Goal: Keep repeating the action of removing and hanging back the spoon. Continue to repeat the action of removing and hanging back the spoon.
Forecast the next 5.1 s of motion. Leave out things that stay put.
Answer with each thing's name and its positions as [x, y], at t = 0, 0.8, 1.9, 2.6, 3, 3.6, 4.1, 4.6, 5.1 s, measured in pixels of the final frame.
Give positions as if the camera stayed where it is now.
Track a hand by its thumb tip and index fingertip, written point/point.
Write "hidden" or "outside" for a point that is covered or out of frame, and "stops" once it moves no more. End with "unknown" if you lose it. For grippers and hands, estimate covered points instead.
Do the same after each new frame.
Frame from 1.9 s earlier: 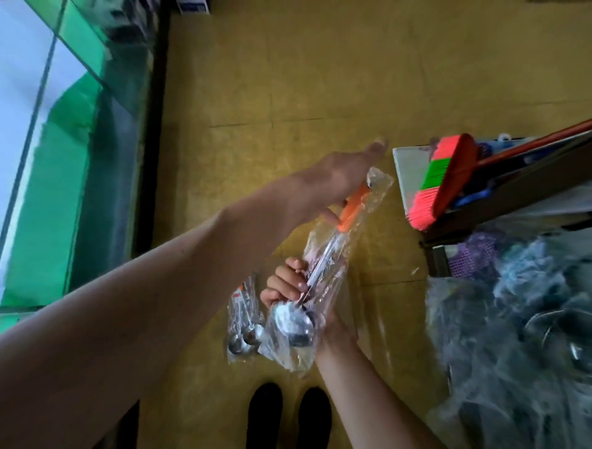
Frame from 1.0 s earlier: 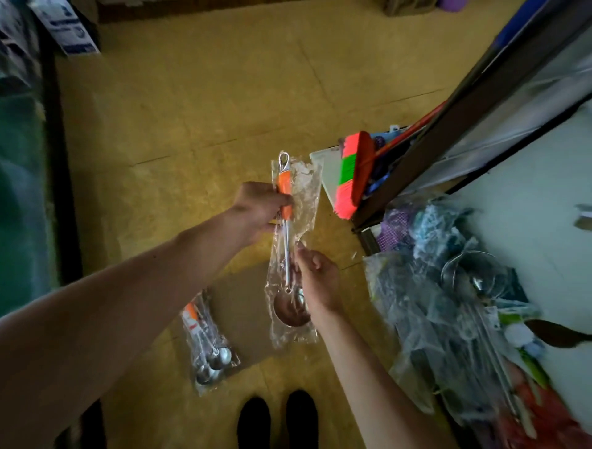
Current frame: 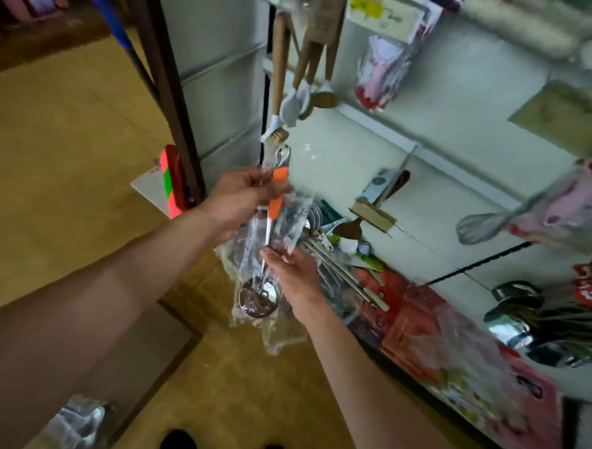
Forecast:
wrapped steel ladle with orange handle: [268, 234] [550, 362] outside outside outside outside outside outside outside
left hand: [285, 187]/[285, 183] [572, 327]/[569, 317] outside outside outside outside outside outside outside
right hand: [259, 248]/[260, 256] [482, 359]/[482, 356] outside outside outside outside outside outside outside

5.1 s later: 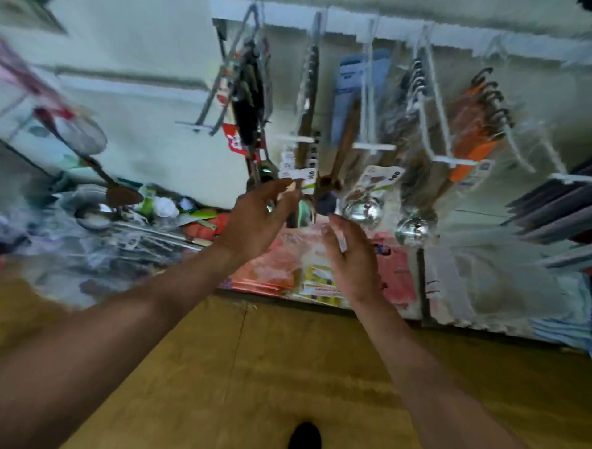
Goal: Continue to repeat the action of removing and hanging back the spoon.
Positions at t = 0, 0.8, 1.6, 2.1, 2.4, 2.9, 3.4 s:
left hand: [296, 193]/[297, 185] outside outside outside outside outside outside
right hand: [325, 228]/[327, 216] outside outside outside outside outside outside

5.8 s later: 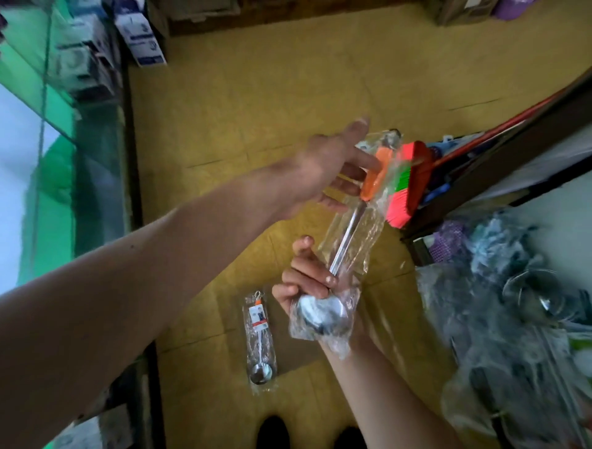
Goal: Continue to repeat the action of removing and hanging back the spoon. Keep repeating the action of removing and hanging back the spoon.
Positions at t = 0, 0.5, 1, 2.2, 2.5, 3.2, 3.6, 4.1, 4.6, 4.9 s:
wrapped steel ladle with orange handle: [352, 227] [479, 286] outside hidden hidden hidden hidden hidden hidden hidden
left hand: [362, 119]/[380, 174] [560, 226]/[521, 232] outside unknown

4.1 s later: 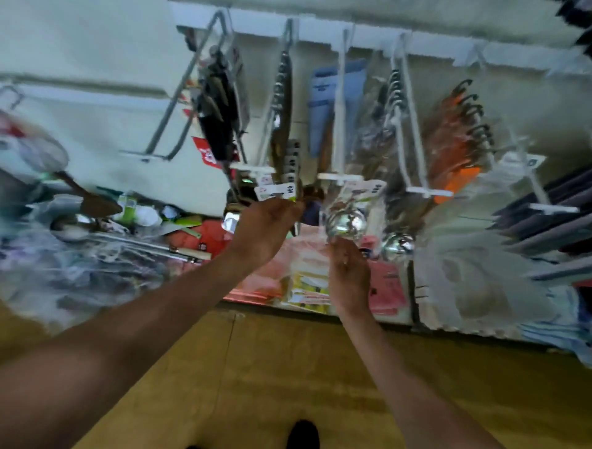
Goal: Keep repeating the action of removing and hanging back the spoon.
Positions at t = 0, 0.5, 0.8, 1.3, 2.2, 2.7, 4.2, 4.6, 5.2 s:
left hand: [302, 202]/[303, 212] outside outside outside outside outside outside outside outside
right hand: [333, 238]/[322, 251] [15, 271]/[56, 241] outside outside outside outside unknown

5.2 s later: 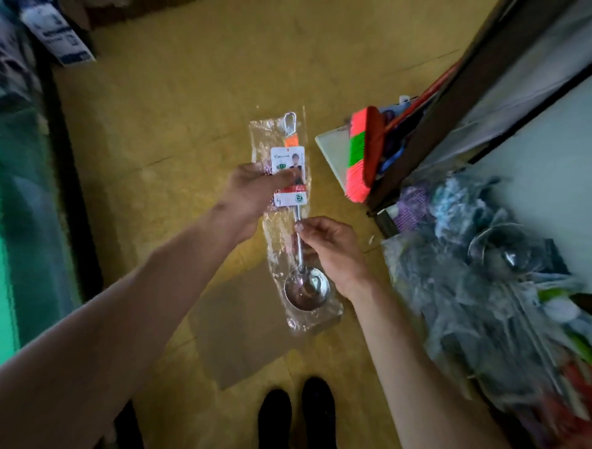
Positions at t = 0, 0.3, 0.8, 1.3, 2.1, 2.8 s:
wrapped orange-handled steel ladle with label card: [298, 215] [493, 235] outside hidden hidden hidden
left hand: [312, 165]/[291, 174] [527, 177]/[521, 173] outside unknown
right hand: [297, 230]/[295, 230] [462, 256]/[460, 248] outside unknown

